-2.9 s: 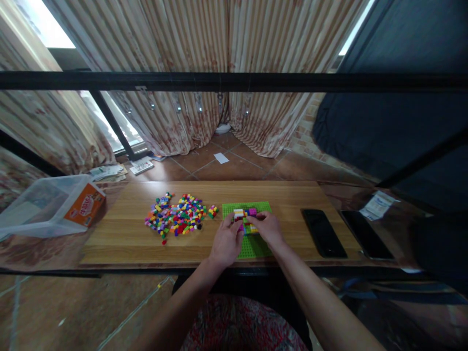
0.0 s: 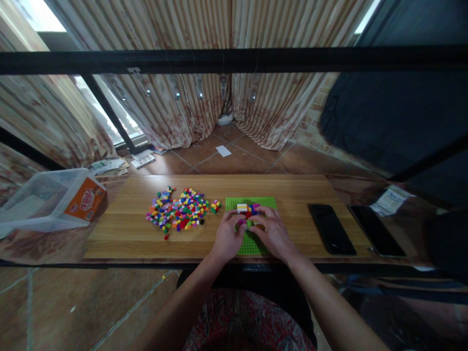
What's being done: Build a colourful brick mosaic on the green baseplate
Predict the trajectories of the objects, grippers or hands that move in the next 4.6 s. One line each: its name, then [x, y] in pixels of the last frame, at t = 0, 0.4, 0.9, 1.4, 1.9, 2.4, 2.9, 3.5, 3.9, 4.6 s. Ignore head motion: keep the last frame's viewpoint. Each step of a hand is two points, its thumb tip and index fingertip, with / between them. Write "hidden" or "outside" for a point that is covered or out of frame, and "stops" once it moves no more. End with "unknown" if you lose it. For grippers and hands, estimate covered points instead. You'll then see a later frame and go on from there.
left hand: [244, 224]/[247, 220] [244, 225]/[243, 220] [242, 224]/[239, 217] [170, 247]/[169, 242] [144, 232]/[150, 220] [150, 228]/[154, 217] [150, 228]/[155, 223] [149, 228]/[154, 221] [150, 228]/[155, 226] [156, 226]/[159, 225]
right hand: [251, 227]/[248, 222] [252, 227]/[247, 223] [254, 228]/[255, 212] [279, 243]/[279, 234] [219, 245]/[214, 245] [188, 231]/[188, 225] [176, 234]/[173, 232] [177, 234]/[178, 229] [169, 231]/[169, 229] [164, 227]/[163, 228]

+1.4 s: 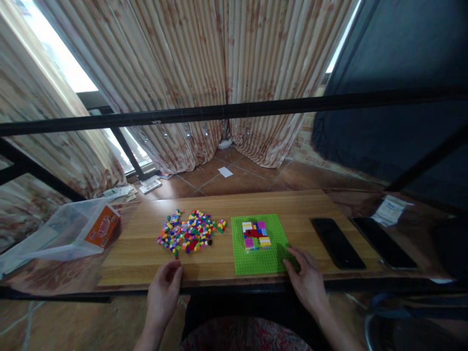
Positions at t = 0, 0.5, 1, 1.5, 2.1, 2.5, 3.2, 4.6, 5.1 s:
left hand: [182, 269]/[180, 264] [156, 255]/[161, 242] [161, 251]/[165, 240] [162, 251]/[166, 245] [161, 251]/[165, 244] [162, 251]/[166, 248] [167, 249]/[170, 248] [192, 250]/[193, 255] [197, 252]/[195, 260]
right hand: [287, 260]/[286, 250] [228, 264]/[223, 264] [197, 252]/[197, 246] [186, 256]/[184, 254] [187, 256]/[188, 251] [180, 253]/[179, 251] [175, 249]/[174, 250] [201, 246]/[196, 246] [196, 250]/[197, 256]

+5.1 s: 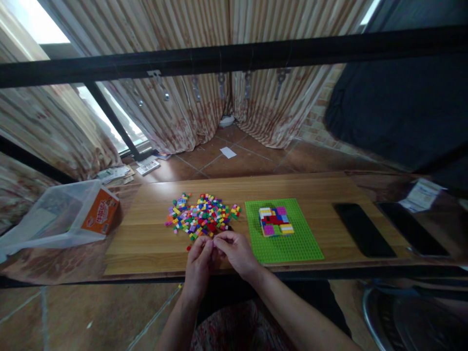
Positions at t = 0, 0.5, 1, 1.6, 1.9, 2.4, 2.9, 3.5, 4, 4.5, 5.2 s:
red toy brick: [212, 227] [212, 227] [212, 227] [212, 227] [212, 227] [210, 227] [225, 228] [298, 225] [286, 216] stops
left hand: [214, 242]/[211, 250] [210, 235]/[211, 239] [214, 240]/[213, 246] [206, 235]/[207, 240] [209, 238]/[207, 232] [208, 241]/[207, 235] stops
right hand: [213, 239]/[213, 245] [221, 234]/[218, 227] [214, 241]/[211, 242] [233, 228]/[229, 228] [229, 227]/[224, 226] [210, 227]/[212, 226] [224, 230]/[222, 229] [300, 228]/[296, 224] [287, 217]/[282, 216] [284, 217]/[284, 212] [285, 213]/[285, 210]

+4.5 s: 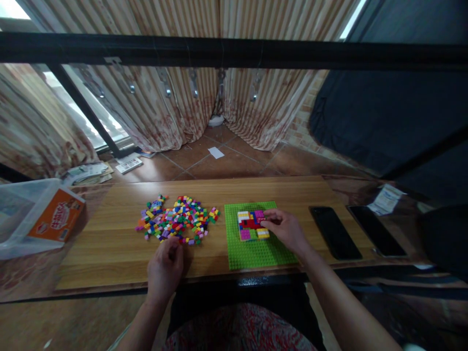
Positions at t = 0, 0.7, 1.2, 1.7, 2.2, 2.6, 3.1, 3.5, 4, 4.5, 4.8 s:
small purple toy brick: [192, 242] [192, 242] [192, 242] [192, 242] [192, 242] [192, 242] [220, 237] [243, 232] [273, 227] [264, 223] [264, 225]
right hand: [261, 221]/[262, 216] [261, 218]/[262, 214] [260, 217]/[262, 214] [263, 216]/[265, 218] [260, 258]/[256, 258] [203, 253]/[197, 249] [190, 242]/[188, 245] [229, 239]/[225, 237] [274, 226]/[272, 227] [266, 222]/[263, 224] [268, 223]/[265, 226]

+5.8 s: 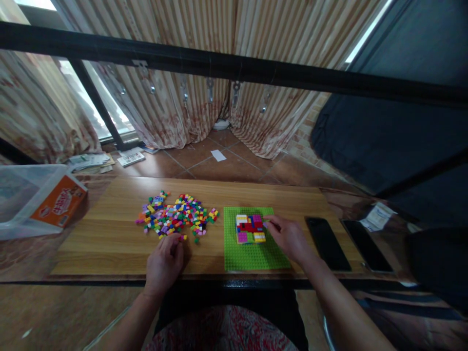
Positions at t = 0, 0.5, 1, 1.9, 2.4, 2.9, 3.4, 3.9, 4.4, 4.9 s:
small purple toy brick: [265, 223] [258, 213] [249, 214] [249, 217] [248, 218] hidden hidden hidden hidden hidden
small red toy brick: hidden hidden hidden hidden hidden hidden hidden hidden [214, 218] [245, 230]
right hand: [267, 224]/[260, 222] [261, 211]/[254, 212] [250, 213]/[245, 216] [252, 214]/[247, 215] [248, 216]/[245, 219] [247, 217]/[244, 221] [246, 218]/[242, 218] [243, 216]/[241, 214] [215, 222]/[213, 223] [251, 235]/[245, 230]

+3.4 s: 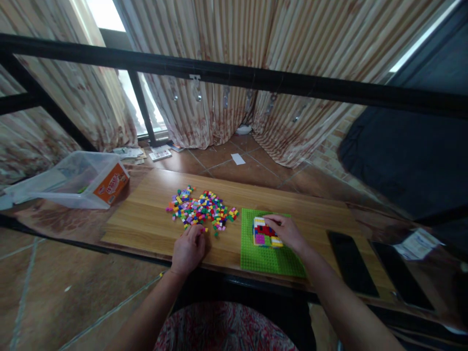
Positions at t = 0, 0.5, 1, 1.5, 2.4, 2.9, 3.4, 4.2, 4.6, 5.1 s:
small red toy brick: hidden hidden [234, 216] [265, 230] [267, 223] stops
right hand: [265, 220]/[261, 220] [263, 218]/[260, 216] [235, 220]/[233, 220] [271, 236]/[265, 231] [270, 218]/[266, 221] [271, 223]/[267, 222] [270, 223]/[266, 223] [267, 221]/[264, 226] [284, 211]/[279, 207] [245, 221]/[241, 219]

